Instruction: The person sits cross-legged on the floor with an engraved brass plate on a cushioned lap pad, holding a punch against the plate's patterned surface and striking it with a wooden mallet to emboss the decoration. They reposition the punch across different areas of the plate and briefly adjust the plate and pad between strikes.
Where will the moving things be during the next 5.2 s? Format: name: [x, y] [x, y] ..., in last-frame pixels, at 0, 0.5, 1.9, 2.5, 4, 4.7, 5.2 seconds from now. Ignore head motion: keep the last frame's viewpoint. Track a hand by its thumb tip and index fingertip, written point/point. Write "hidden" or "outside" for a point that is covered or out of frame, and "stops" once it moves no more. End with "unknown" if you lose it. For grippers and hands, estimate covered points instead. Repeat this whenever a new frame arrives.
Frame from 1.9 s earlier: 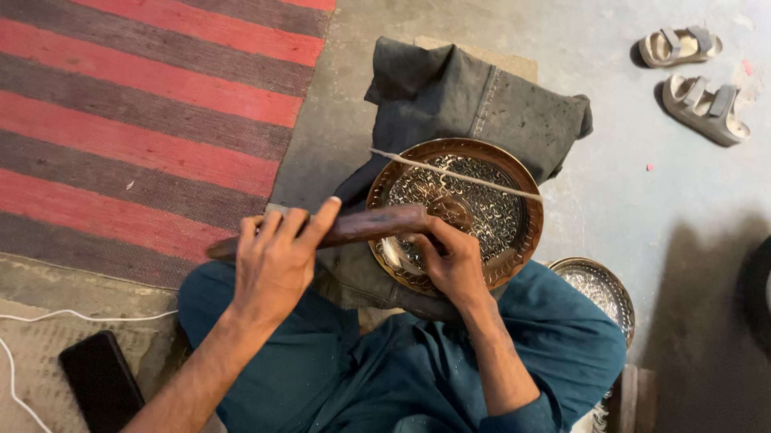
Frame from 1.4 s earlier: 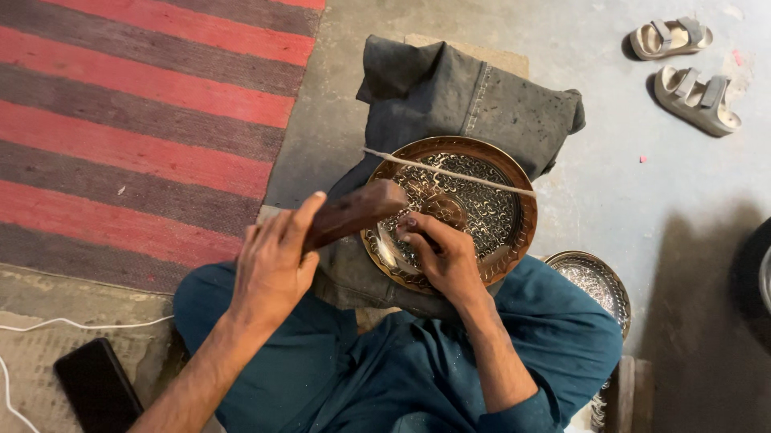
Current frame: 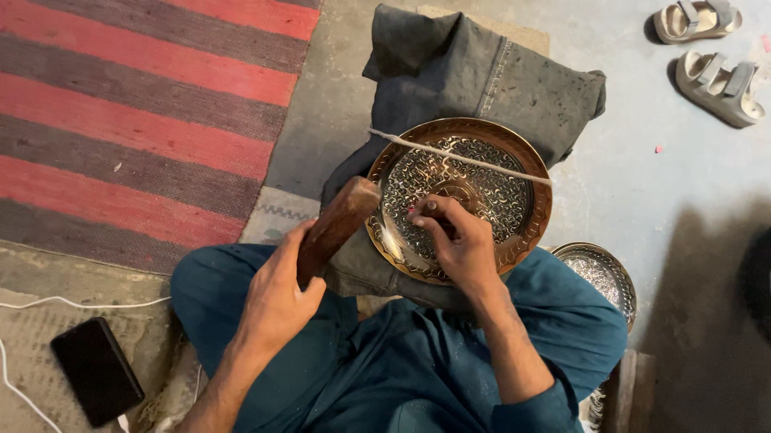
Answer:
dark wooden mallet stick: [320, 244] [312, 219] [319, 218] [314, 218] [280, 301] [308, 297] [320, 281]
small metal punch with red band: [422, 209] [419, 209] [420, 214] [420, 215] [482, 207] [445, 213] [422, 213]
left hand: [317, 275]/[309, 218] [301, 241]/[318, 186] [309, 224]/[335, 176] [303, 224]/[336, 181] [301, 315]/[280, 287] [319, 319]/[303, 286] [329, 308]/[310, 270]
right hand: [420, 217]/[421, 203] [417, 221]/[419, 203] [421, 221]/[419, 204] [421, 222]/[417, 204] [478, 218]/[482, 194] [441, 223]/[441, 202] [420, 223]/[419, 208]

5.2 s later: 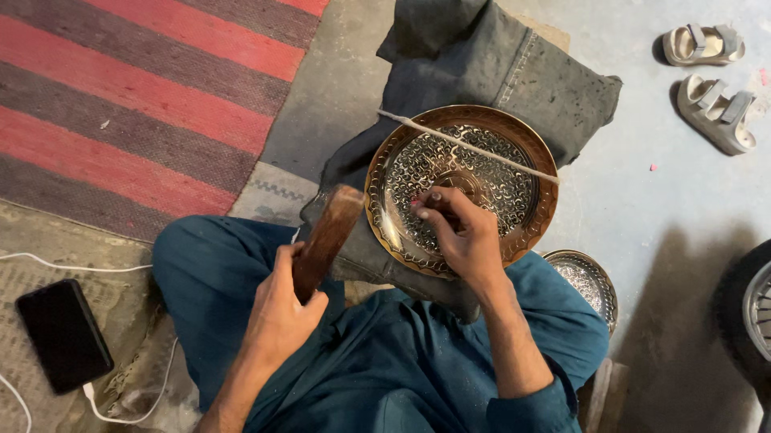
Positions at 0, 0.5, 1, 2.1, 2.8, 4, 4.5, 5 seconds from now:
dark wooden mallet stick: [313, 261] [298, 260] [305, 286] [306, 289] [301, 277] [316, 224] [317, 221] [318, 211]
small metal punch with red band: [425, 201] [463, 211] [454, 224] [442, 213] [412, 215] stops
left hand: [320, 289]/[303, 249] [309, 287]/[292, 246] [312, 303]/[303, 277] [315, 302]/[306, 276] [311, 310]/[297, 256] [304, 248]/[328, 185] [315, 243]/[317, 174] [310, 244]/[324, 179]
right hand: [422, 211]/[423, 196] [458, 218]/[463, 203] [447, 229]/[454, 216] [437, 222]/[441, 205] [411, 228]/[413, 206] stops

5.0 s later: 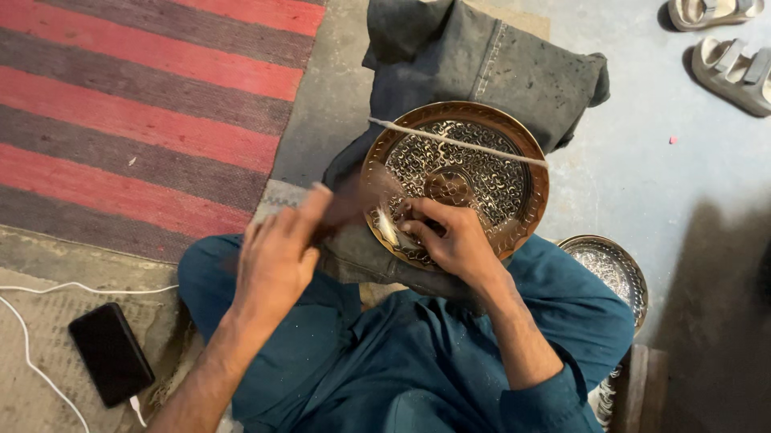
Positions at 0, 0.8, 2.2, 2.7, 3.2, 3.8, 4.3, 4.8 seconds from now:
dark wooden mallet stick: [316, 219] [317, 240] [309, 224] [314, 232] [315, 219] [306, 222] [313, 220] [308, 230]
left hand: [313, 251]/[316, 188] [321, 265]/[308, 207] [316, 247]/[295, 189] [306, 251]/[315, 202] [313, 247]/[304, 189] [318, 245]/[298, 196] [318, 247]/[305, 186] [312, 257]/[297, 198]

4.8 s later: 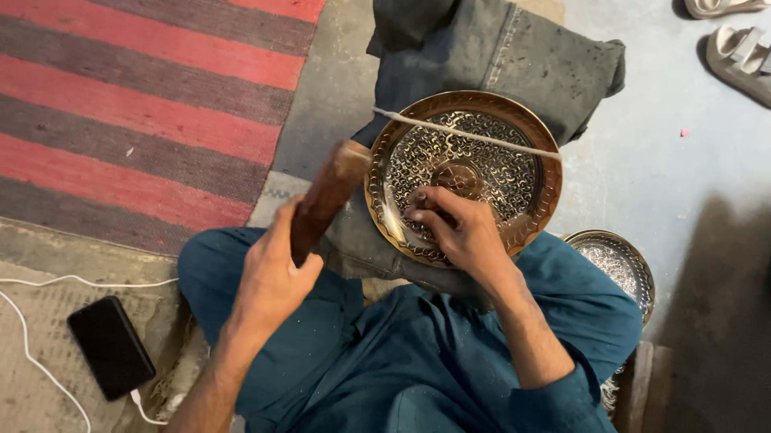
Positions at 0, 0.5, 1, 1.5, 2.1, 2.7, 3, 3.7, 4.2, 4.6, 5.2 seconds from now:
dark wooden mallet stick: [311, 224] [321, 222] [318, 218] [313, 215] [309, 223] [268, 271] [285, 264] [317, 187] [360, 180] [325, 165] [334, 211]
small metal punch with red band: [417, 202] [415, 204] [416, 203] [415, 202] [427, 200] [460, 201] [448, 198] [448, 203] [450, 202] [452, 202] [437, 200]
left hand: [314, 252]/[299, 191] [321, 249]/[323, 188] [308, 238]/[320, 181] [319, 241]/[302, 177] [304, 254]/[296, 195] [291, 293]/[269, 264] [306, 288]/[284, 253] [308, 210]/[344, 145] [344, 183]/[402, 143] [332, 167]/[385, 128] [320, 244]/[332, 175]
right hand: [416, 215]/[414, 198] [414, 218]/[412, 198] [418, 216]/[414, 190] [414, 215]/[414, 193] [430, 208]/[424, 192] [453, 215]/[458, 189] [443, 210]/[443, 196] [442, 210]/[444, 199] [439, 215]/[446, 203] [444, 212]/[452, 197] [433, 209]/[437, 194]

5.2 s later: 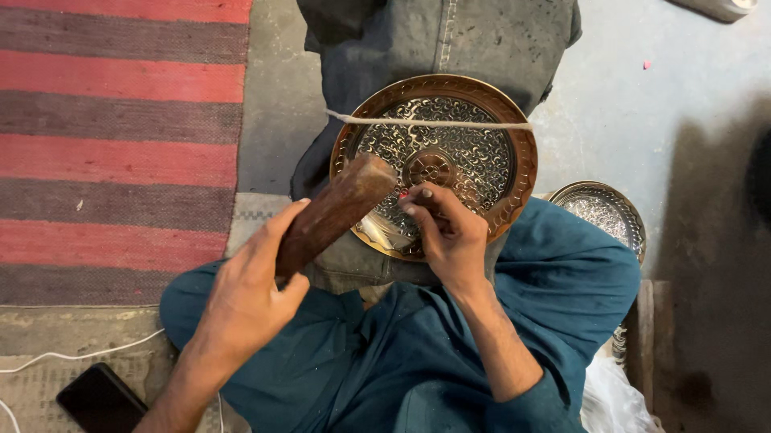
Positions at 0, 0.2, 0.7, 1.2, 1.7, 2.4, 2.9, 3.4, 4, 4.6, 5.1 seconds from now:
dark wooden mallet stick: [308, 236] [301, 225] [321, 205] [322, 197] [303, 207] [311, 199] [301, 202] [288, 201] [298, 254] [297, 241] [306, 222]
left hand: [301, 272]/[297, 198] [292, 258]/[290, 191] [307, 241]/[314, 158] [304, 230]/[321, 152] [285, 213]/[326, 160] [299, 213]/[323, 152] [282, 203]/[325, 156] [280, 212]/[304, 158] [302, 287]/[283, 229] [296, 272]/[281, 211] [303, 256]/[295, 184]

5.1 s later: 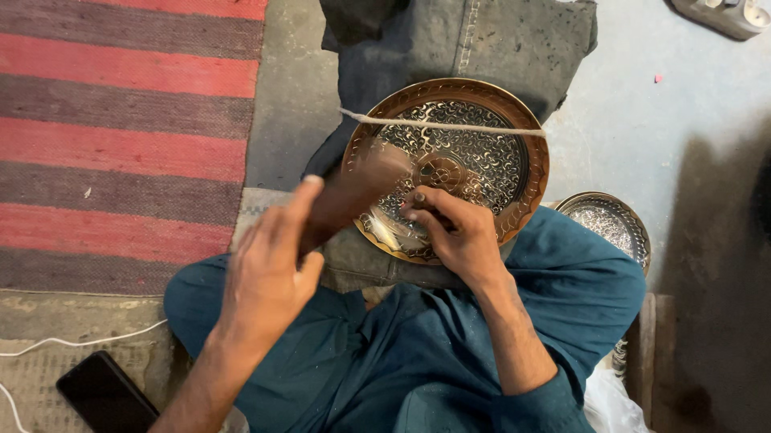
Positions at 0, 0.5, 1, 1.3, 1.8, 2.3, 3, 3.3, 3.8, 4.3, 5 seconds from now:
dark wooden mallet stick: [318, 219] [307, 221] [309, 213] [310, 200] [305, 213] [305, 213] [315, 212] [303, 209] [312, 204] [311, 192] [219, 278]
small metal punch with red band: [413, 201] [417, 204] [416, 201] [414, 198] [417, 199] [414, 201] [417, 201] [418, 196] [428, 199] [458, 235] [497, 282]
left hand: [312, 253]/[310, 181] [296, 231]/[324, 180] [297, 224]/[319, 171] [308, 229]/[293, 162] [294, 224]/[319, 173] [312, 241]/[293, 169] [303, 236]/[319, 171] [295, 230]/[316, 170] [294, 237]/[312, 168] [307, 187]/[366, 146] [239, 308]/[209, 263]
right hand: [416, 213]/[412, 194] [419, 216]/[413, 194] [417, 214]/[411, 192] [417, 212]/[412, 189] [417, 212]/[411, 186] [414, 215]/[413, 196] [419, 211]/[413, 190] [421, 209]/[420, 186] [428, 208]/[426, 190] [427, 210]/[430, 197] [499, 283]/[502, 275]

